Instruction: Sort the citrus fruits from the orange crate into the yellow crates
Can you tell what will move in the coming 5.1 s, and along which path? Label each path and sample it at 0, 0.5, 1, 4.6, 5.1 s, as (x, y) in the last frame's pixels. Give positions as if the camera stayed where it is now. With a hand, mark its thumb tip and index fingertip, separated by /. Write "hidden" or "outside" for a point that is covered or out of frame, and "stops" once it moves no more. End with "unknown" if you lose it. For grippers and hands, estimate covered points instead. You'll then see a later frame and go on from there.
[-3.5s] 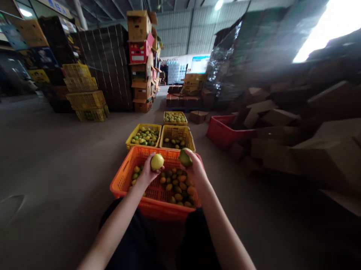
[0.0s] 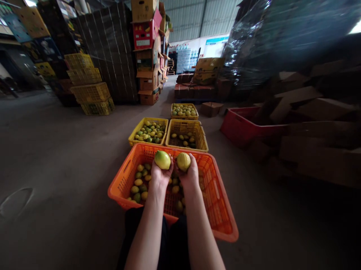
yellow lemon with green patch: (162, 160) (164, 160) (163, 163) (197, 142) hidden
left hand: (157, 156)/(163, 153) (157, 155)/(163, 153) (155, 158)/(159, 156) (171, 156)/(172, 158) (147, 177)/(148, 178)

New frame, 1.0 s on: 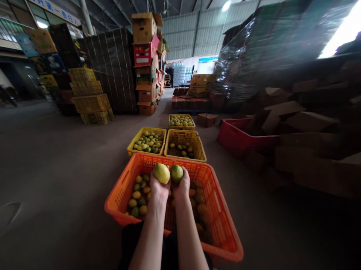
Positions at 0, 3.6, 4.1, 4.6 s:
yellow lemon with green patch: (162, 173) (195, 152) hidden hidden
left hand: (155, 168)/(158, 166) (170, 166)/(171, 168) (145, 188)/(146, 190) (157, 202)/(155, 196)

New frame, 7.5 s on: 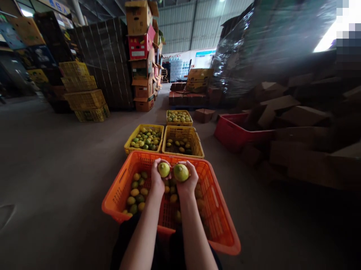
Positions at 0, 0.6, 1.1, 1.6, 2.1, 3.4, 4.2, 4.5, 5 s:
large yellow-green lemon: (181, 173) (178, 167) (178, 165) (176, 164) (179, 158) (180, 156) (181, 160) (183, 161) (180, 163)
small yellow lemon: (164, 170) (160, 165) (158, 163) (160, 163) (162, 157) (167, 158) (167, 161) (163, 162) (162, 164)
left hand: (161, 159)/(166, 165) (157, 158)/(163, 160) (153, 159)/(163, 161) (153, 157)/(165, 163) (168, 161)/(159, 154) (170, 161)/(168, 157) (173, 163)/(170, 159) (158, 157)/(163, 158) (158, 156)/(162, 160)
right hand: (188, 162)/(182, 164) (183, 159)/(178, 160) (183, 161)/(179, 160) (181, 157)/(173, 162) (171, 162)/(184, 155) (181, 162)/(183, 154) (183, 160)/(180, 158) (187, 158)/(183, 157) (182, 157)/(180, 158)

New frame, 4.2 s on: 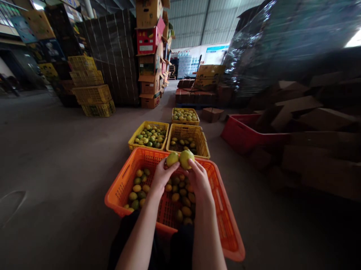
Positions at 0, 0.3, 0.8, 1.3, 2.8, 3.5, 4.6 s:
large yellow-green lemon: (187, 159) (189, 161) (186, 162) (184, 167) (184, 160) (188, 157) (185, 168)
small yellow lemon: (172, 159) (167, 160) (166, 162) (165, 161) (162, 156) (165, 152) (169, 164)
left hand: (178, 162)/(176, 157) (163, 154)/(168, 156) (163, 153)/(167, 158) (159, 154)/(168, 157) (166, 156)/(159, 152) (166, 155)/(162, 150) (165, 156)/(169, 157)
right hand: (189, 160)/(186, 157) (194, 158)/(190, 156) (189, 156)/(186, 157) (189, 159)/(185, 160) (179, 160)/(187, 154) (187, 159)/(191, 156) (193, 160)/(187, 164)

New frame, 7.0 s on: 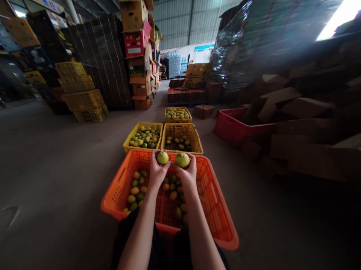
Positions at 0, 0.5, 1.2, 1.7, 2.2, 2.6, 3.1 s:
large yellow-green lemon: (182, 160) (181, 158) (177, 154) (179, 157) (179, 159) (176, 161) (176, 164)
small yellow lemon: (162, 157) (160, 155) (158, 151) (161, 152) (157, 156) stops
left hand: (172, 163)/(162, 151) (168, 160)/(159, 150) (154, 152)/(156, 149) (159, 154)/(159, 150) (153, 153)/(160, 151) (151, 152)/(159, 154) (154, 153)/(158, 155)
right hand: (174, 164)/(184, 154) (172, 163)/(182, 153) (181, 157)/(182, 154) (183, 155)/(181, 152) (186, 154)/(179, 156) (179, 155)/(177, 156) (180, 154)/(177, 158)

